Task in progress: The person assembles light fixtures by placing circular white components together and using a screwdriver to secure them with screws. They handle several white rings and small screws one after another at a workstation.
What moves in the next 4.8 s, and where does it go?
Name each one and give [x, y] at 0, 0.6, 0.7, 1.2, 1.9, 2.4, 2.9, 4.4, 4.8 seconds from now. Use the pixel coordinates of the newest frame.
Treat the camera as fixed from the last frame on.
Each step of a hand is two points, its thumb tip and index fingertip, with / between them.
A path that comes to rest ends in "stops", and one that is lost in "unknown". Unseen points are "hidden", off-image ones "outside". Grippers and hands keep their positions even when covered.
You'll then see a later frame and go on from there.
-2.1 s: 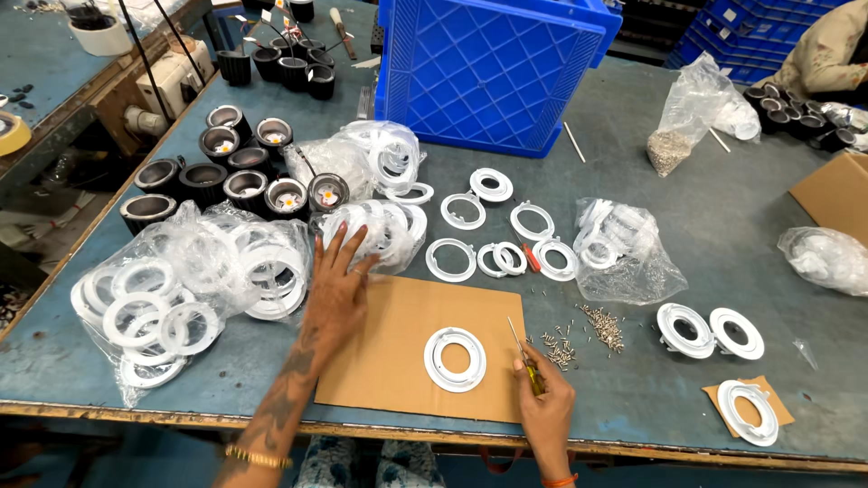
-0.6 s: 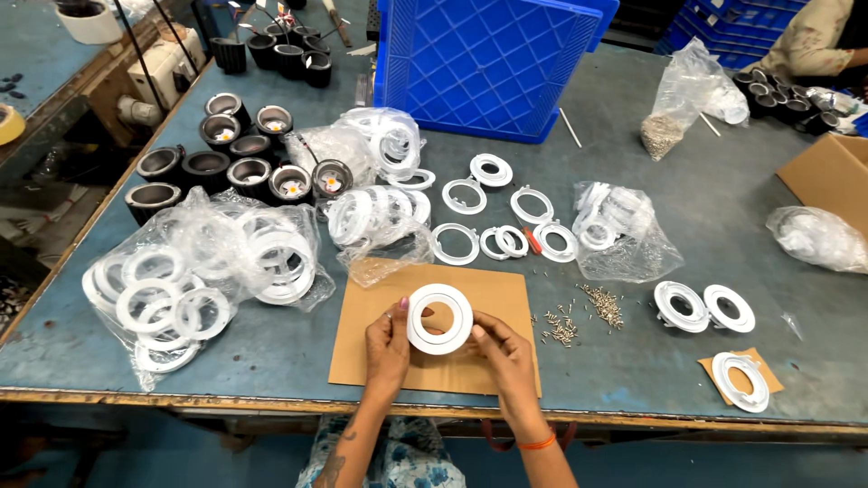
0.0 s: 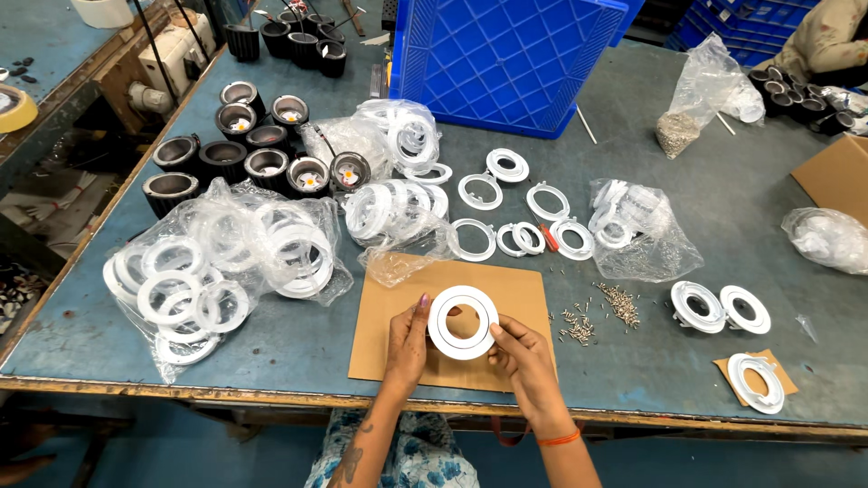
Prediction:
yellow-handled screwdriver: hidden [505, 335] [505, 335] [505, 335] [505, 335] [505, 335] [505, 335] [549, 365] [561, 396]
assembled white ring fixture: [462, 323] [670, 349] [682, 358] [688, 357] [698, 348] [708, 343] stops
white outer ring with tabs: [755, 384] [755, 384] [755, 384] [755, 384] [755, 384] [751, 370] [800, 375] [465, 323] [471, 330]
small white inner ring: [755, 382] [755, 382] [755, 382] [755, 382] [755, 382] [750, 370] [800, 375] [463, 322] [470, 331]
left hand: [424, 301]/[449, 316] [421, 309]/[443, 318] [421, 310]/[441, 320] [419, 311]/[437, 320] [425, 309]/[442, 323] [424, 311]/[441, 323] [427, 311]/[443, 324] [451, 351]/[463, 339] [498, 357]/[457, 287]
right hand: [493, 327]/[479, 318] [681, 369]/[687, 361] [709, 377]/[702, 368] [699, 384]/[714, 376] [676, 367]/[679, 356] [731, 387]/[747, 373] [789, 397]/[801, 391] [556, 386]/[555, 375] [562, 412]/[563, 399]

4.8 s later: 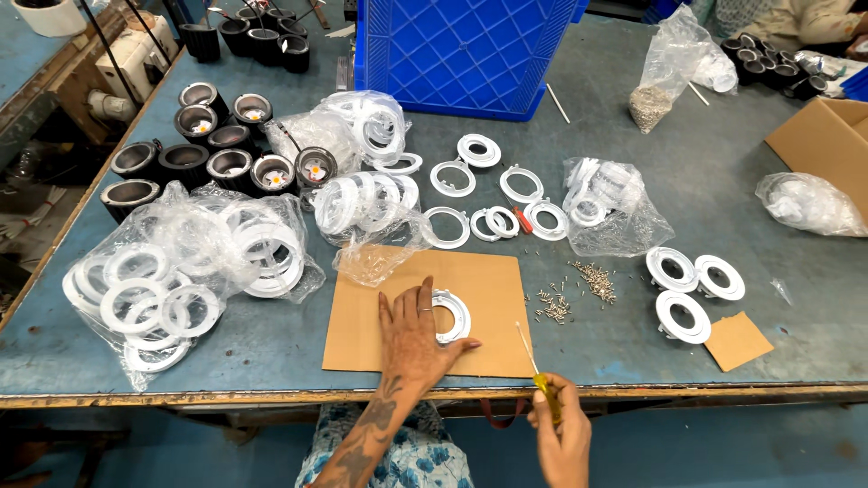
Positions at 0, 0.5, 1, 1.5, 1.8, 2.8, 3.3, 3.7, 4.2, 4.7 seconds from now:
yellow-handled screwdriver: [538, 375] [509, 386] [485, 388] [482, 388] [480, 387] [480, 387] [487, 384] [483, 380] [482, 388] [483, 393]
white outer ring with tabs: [442, 317] [412, 304] [429, 315] stops
small white inner ring: [441, 319] [412, 304] [428, 315] stops
left hand: [472, 343]/[428, 275] [438, 328]/[423, 297] [433, 344]/[436, 329] stops
right hand: [539, 392]/[541, 379] [512, 395]/[518, 379] [487, 395]/[486, 381] [480, 393]/[479, 373] [479, 393]/[477, 372] [480, 382]/[468, 399] [481, 390]/[491, 385] [484, 393]/[485, 376] [489, 387]/[470, 389] [484, 404]/[479, 395]

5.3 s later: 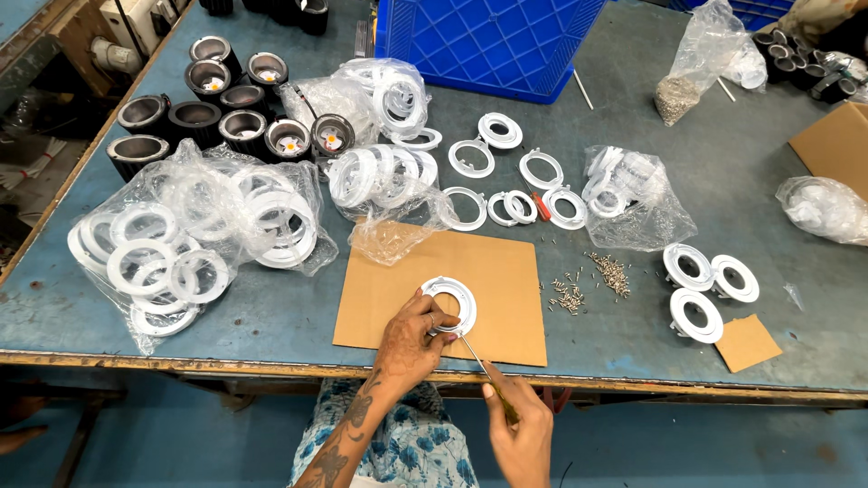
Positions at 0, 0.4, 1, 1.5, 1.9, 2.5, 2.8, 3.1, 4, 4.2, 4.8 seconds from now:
yellow-handled screwdriver: [490, 378] [493, 384] [487, 382] [489, 380] [481, 376] [485, 381] [487, 378] [493, 386] [491, 389] [492, 384] [523, 372]
right hand: [490, 387]/[490, 361] [491, 388]/[493, 366] [493, 392]/[481, 374] [484, 383]/[485, 361] [487, 394]/[477, 367] [488, 385]/[481, 364] [492, 396]/[478, 370] [509, 380]/[490, 369] [500, 386]/[484, 372] [489, 395]/[490, 368] [517, 378]/[524, 362]

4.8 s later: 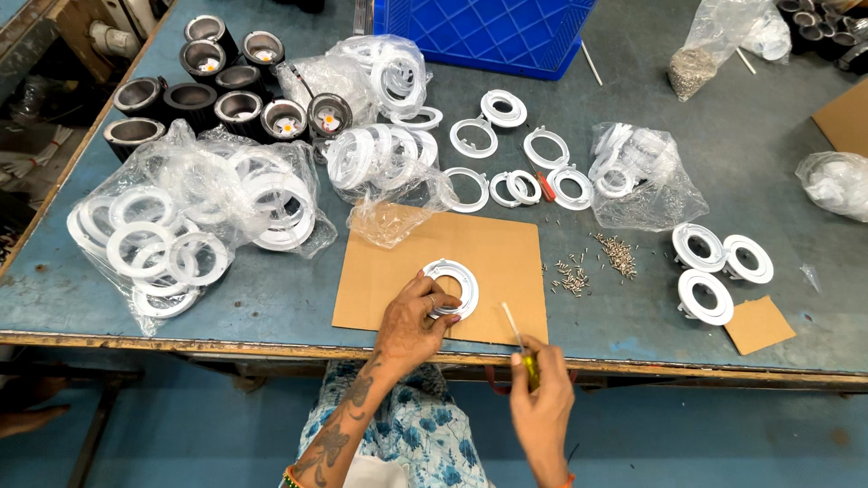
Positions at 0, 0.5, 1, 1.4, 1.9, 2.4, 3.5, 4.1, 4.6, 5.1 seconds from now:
yellow-handled screwdriver: [523, 348] [525, 294] [518, 293] stops
small white inner ring: [448, 290] [448, 287] [437, 277] [440, 289] [455, 309] [455, 315] [479, 345] [413, 318] [427, 326] [431, 326]
left hand: [453, 316]/[458, 303] [448, 313]/[446, 295] [440, 270]/[439, 271] [411, 271]/[435, 271] [419, 297]/[447, 290] [434, 314]/[448, 296] [470, 370]/[479, 329] [415, 337]/[417, 304] [430, 345]/[439, 315] [413, 330]/[427, 306]
right hand: [518, 354]/[525, 339] [521, 297]/[526, 283] [513, 302]/[519, 285] stops

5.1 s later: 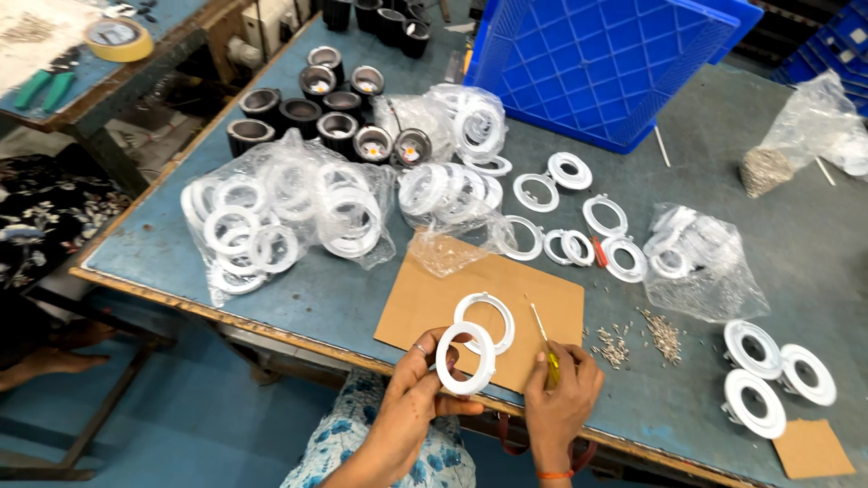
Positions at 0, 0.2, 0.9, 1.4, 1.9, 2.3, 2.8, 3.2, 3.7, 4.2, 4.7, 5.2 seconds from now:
small white inner ring: [465, 358] [423, 300] hidden hidden hidden hidden hidden hidden hidden hidden hidden hidden
small white inner ring: [578, 248] [578, 248] [578, 248] [578, 248] [578, 248] [602, 252] [676, 321] [633, 324] hidden hidden hidden hidden
left hand: [448, 358]/[464, 338] [417, 311]/[421, 298] [296, 157]/[295, 162] [421, 192]/[434, 189] [562, 258]/[576, 232] [593, 274]/[610, 217] [648, 368]/[650, 252] [615, 373]/[615, 270] [300, 194]/[293, 164] [306, 214]/[297, 187] [511, 220]/[511, 202] [567, 266]/[584, 232]

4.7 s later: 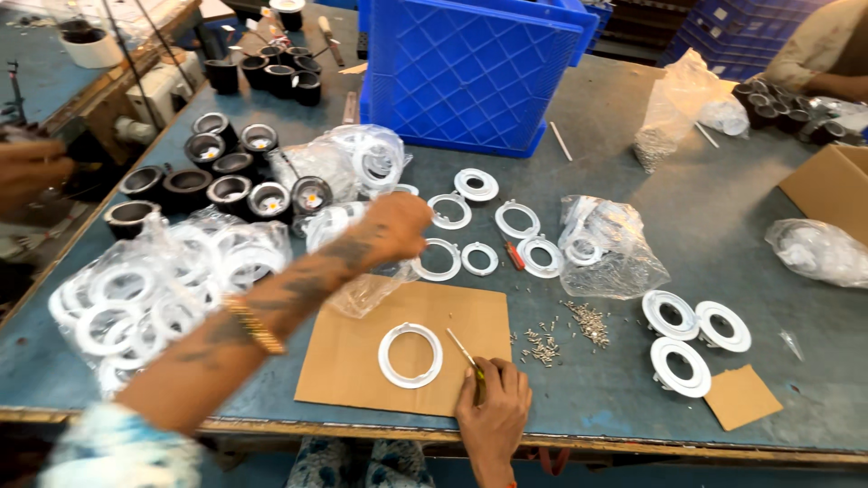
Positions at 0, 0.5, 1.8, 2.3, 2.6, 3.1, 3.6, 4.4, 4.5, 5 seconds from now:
yellow-handled screwdriver: [475, 365] [474, 368] [490, 350] [491, 362] [489, 364] [479, 367] stops
small white inner ring: [479, 258] [484, 259] [453, 360] [450, 379] [445, 379] [423, 353] [409, 361] [388, 348] [374, 337] [364, 333]
left hand: [422, 245]/[419, 227] [492, 275]/[500, 240] [400, 327]/[471, 318] [403, 346]/[467, 331] [398, 345]/[460, 331] [383, 346]/[407, 326] [434, 380]/[390, 332] [406, 361]/[376, 330] [385, 339]/[361, 325] [355, 322]/[362, 325]

